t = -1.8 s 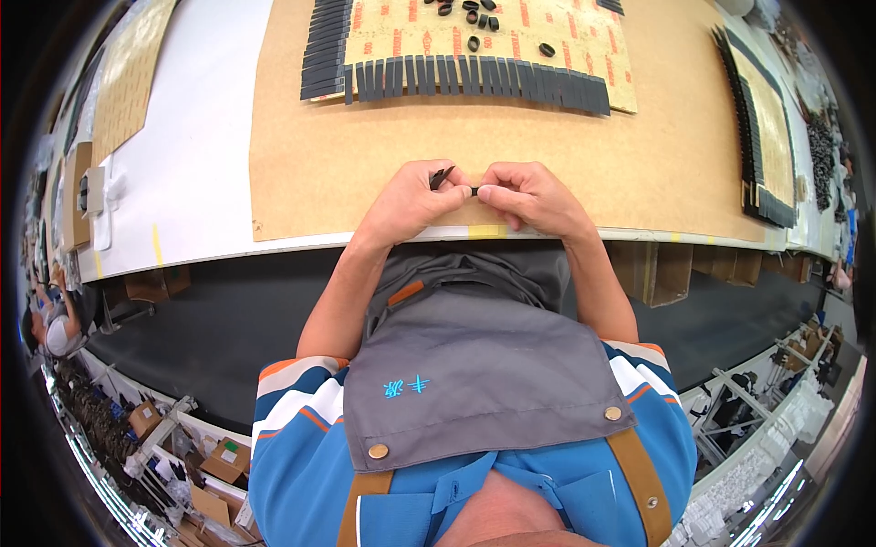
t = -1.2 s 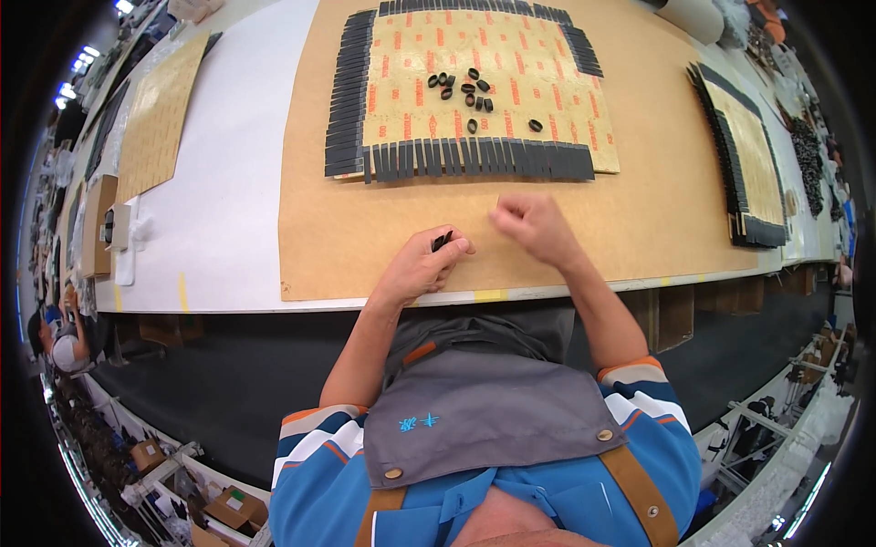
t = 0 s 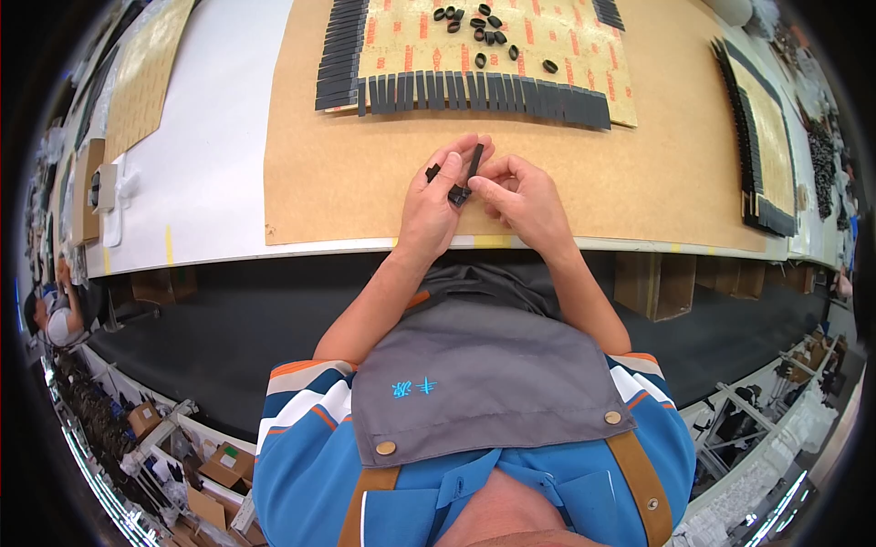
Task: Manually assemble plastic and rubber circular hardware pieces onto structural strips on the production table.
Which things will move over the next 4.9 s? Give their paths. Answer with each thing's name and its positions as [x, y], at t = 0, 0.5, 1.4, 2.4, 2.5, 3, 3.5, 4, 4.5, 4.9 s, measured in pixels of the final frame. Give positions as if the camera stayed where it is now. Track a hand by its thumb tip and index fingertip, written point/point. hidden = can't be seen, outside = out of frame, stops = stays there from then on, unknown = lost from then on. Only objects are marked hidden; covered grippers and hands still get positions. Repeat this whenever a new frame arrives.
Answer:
bundle of black strips: [449, 187] [432, 170] [439, 184] [450, 183] [451, 183] [451, 181] [451, 183] [451, 184] [452, 190] [437, 177]
black strip loop: [475, 160] [475, 171] [485, 195] [488, 202] [487, 202] [486, 200] [487, 201] [491, 200] [481, 207] [470, 137]
left hand: [454, 151]/[477, 140] [452, 151]/[476, 165] [475, 193]/[473, 201] stops
right hand: [479, 180]/[483, 181] [500, 167]/[498, 168] [496, 187]/[492, 190] [504, 196]/[498, 194] [500, 198]/[499, 196] [496, 196]/[500, 193] [494, 197]/[501, 194] [506, 178]/[504, 188] [487, 204]/[495, 228] [508, 92]/[519, 110]

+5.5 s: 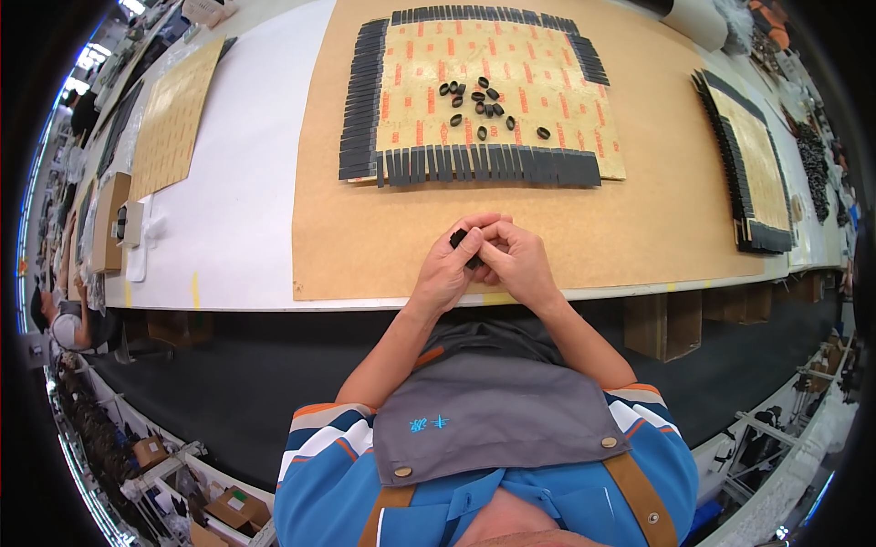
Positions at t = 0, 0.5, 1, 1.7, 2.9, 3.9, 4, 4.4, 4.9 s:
bundle of black strips: [463, 246] [459, 249] [452, 249] [458, 249] [464, 252] [455, 256] [454, 256] [449, 261] [466, 246]
black strip loop: hidden [490, 238] [492, 257] [501, 262] [495, 267] [495, 167] [495, 164] [494, 127] [494, 127]
left hand: [474, 228]/[495, 221] [479, 235]/[485, 245] [483, 249]/[481, 260] [486, 261]/[483, 268] [490, 264]/[485, 273] [481, 255]/[485, 270] [479, 253]/[485, 269] [454, 232]/[475, 219] [476, 232]/[495, 216]
right hand: [476, 244]/[475, 246] [499, 238]/[498, 239] [502, 253]/[499, 254] [516, 262]/[509, 254] [503, 266]/[506, 257] [498, 236]/[509, 256] [500, 214]/[510, 232] [476, 244]/[480, 228] [477, 257]/[480, 262]

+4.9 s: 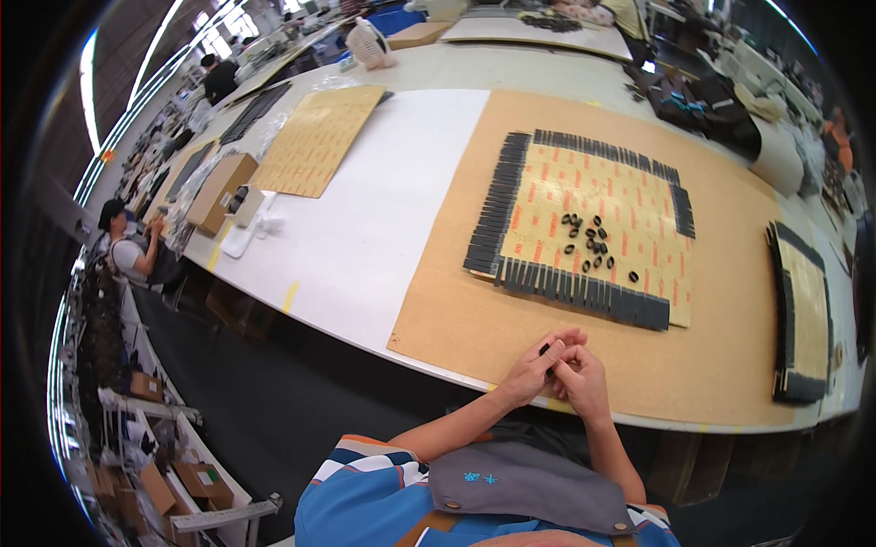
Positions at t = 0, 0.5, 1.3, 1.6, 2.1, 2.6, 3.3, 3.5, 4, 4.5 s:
left hand: [556, 340]/[574, 332] [574, 333]/[573, 339] [563, 366]/[556, 371] stops
right hand: [550, 361]/[551, 366] [583, 336]/[584, 339] [574, 368]/[571, 367] [585, 373]/[580, 366] [580, 368]/[577, 365] [583, 368]/[572, 365] [573, 368]/[576, 366] stops

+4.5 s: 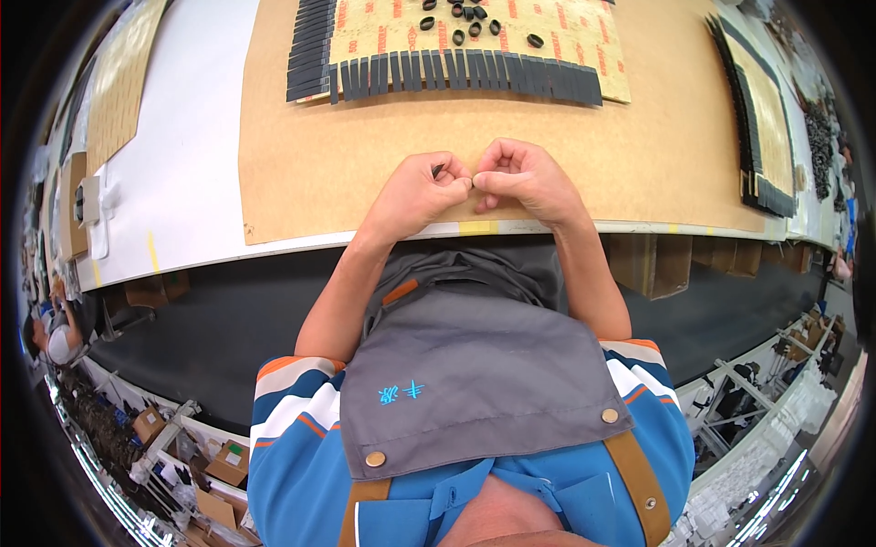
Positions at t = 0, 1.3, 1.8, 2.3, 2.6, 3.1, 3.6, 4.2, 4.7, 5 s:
bundle of black strips: [437, 170] [411, 180] [430, 182] [422, 160] [421, 165] [426, 169] [428, 162] [436, 164] stops
black strip loop: [472, 182] [486, 35] stops
black strip loop: hidden hidden [448, 137] [462, 152] [467, 167] [472, 183] [482, 175] [473, 179] stops
left hand: [468, 185]/[463, 191] [420, 137]/[448, 134] [435, 134]/[464, 129] [446, 146]/[454, 161] [464, 169]/[455, 171] [464, 180]/[460, 187] stops
right hand: [481, 178]/[485, 175] [462, 125]/[477, 126] [467, 148]/[464, 149] [480, 154]/[481, 154] [477, 170]/[470, 165] [483, 181]/[479, 179] [494, 179]/[483, 166] [485, 176]/[484, 174] stops

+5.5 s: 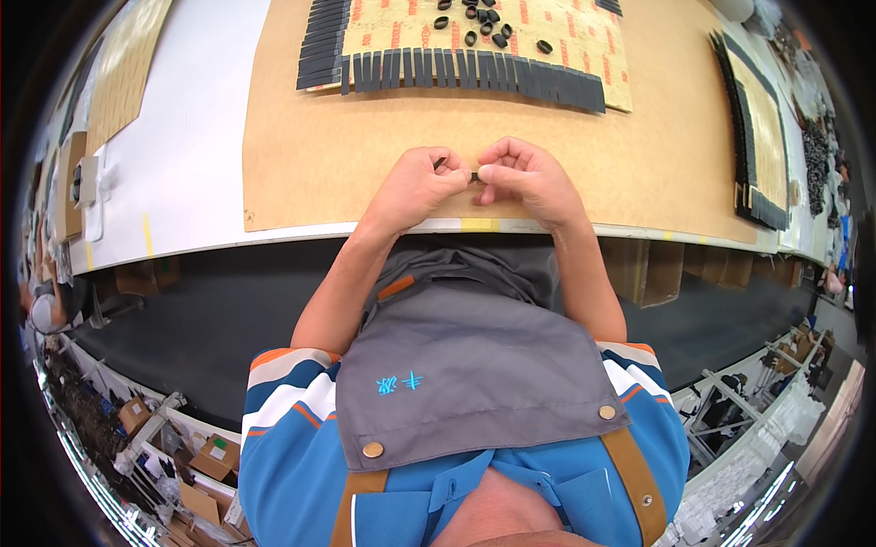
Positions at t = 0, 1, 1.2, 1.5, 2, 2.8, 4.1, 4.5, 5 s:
black strip loop: [474, 176] [485, 46] stops
black strip loop: hidden [415, 176] [437, 172] [464, 148] [477, 165] [475, 177] stops
left hand: [467, 177]/[462, 185] [409, 127]/[447, 123] [415, 125]/[450, 103] [438, 135]/[468, 137] [472, 156]/[466, 165] [471, 174]/[466, 182] [468, 175]/[463, 183] stops
right hand: [488, 167]/[485, 165] [489, 82]/[500, 92] [448, 171]/[448, 174] [487, 151]/[482, 153] [484, 165]/[481, 165] [485, 174]/[485, 174] [489, 176]/[487, 175] [484, 172]/[486, 171] [482, 173]/[486, 172]

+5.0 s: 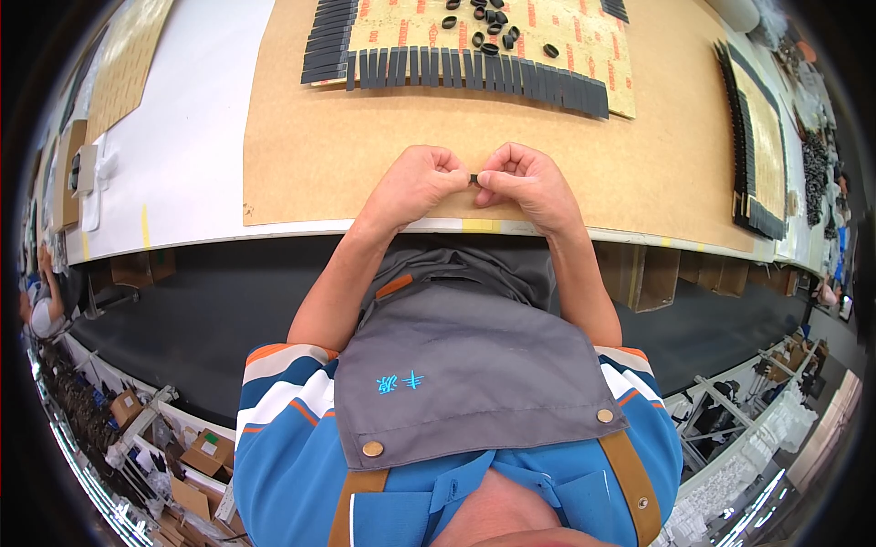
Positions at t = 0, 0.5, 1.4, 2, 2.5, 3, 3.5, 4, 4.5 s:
right hand: [483, 175]/[488, 174] [483, 175]/[488, 174] [496, 160]/[489, 177] [503, 134]/[507, 163] [560, 42]/[566, 43] [625, 10]/[622, 24] [616, 10]/[613, 14] [619, 13]/[617, 18] [614, 4]/[613, 9]

